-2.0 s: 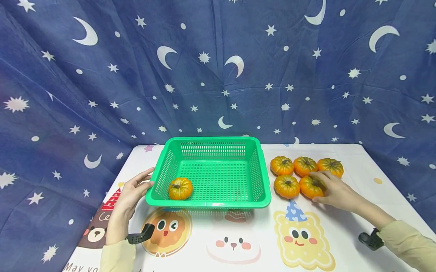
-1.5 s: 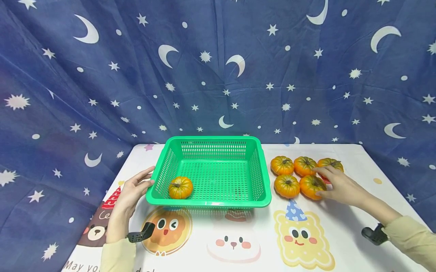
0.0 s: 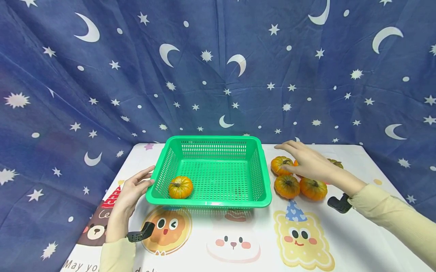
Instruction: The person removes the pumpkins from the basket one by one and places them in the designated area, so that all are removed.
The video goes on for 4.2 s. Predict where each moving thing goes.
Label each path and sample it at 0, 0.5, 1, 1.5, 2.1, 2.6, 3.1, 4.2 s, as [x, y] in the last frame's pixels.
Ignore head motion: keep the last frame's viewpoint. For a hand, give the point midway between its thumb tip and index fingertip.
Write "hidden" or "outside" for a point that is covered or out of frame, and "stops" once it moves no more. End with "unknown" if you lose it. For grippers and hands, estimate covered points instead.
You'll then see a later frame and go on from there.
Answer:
right hand: [277, 157] [260, 156] [243, 159] [225, 163] [205, 167] [189, 175] [179, 181] [175, 189]

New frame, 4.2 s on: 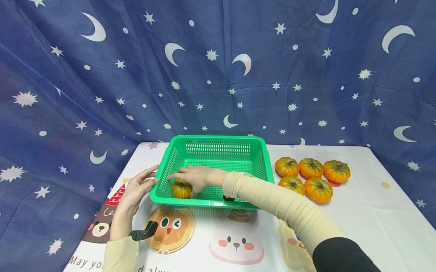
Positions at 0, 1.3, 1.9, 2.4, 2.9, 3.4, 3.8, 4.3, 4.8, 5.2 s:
small orange pumpkin: [183, 188] [185, 190] [195, 184] [208, 179] [228, 173] [244, 168] [257, 166] [274, 168] [288, 173] [298, 176]
right hand: [178, 189] [182, 193] [193, 186] [206, 181] [226, 175] [239, 171] [253, 168] [268, 169] [283, 173] [292, 173]

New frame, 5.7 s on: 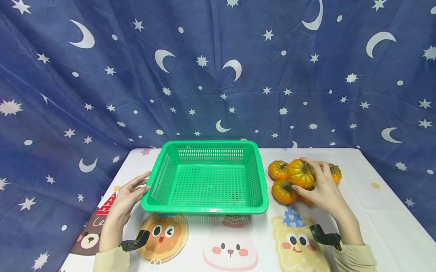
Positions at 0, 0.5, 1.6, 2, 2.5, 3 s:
small orange pumpkin: [301, 174] [319, 173] [340, 182] [339, 185] [337, 191] [336, 192]
right hand: [296, 173] [315, 171] [335, 179] [334, 183] [333, 188] [332, 191]

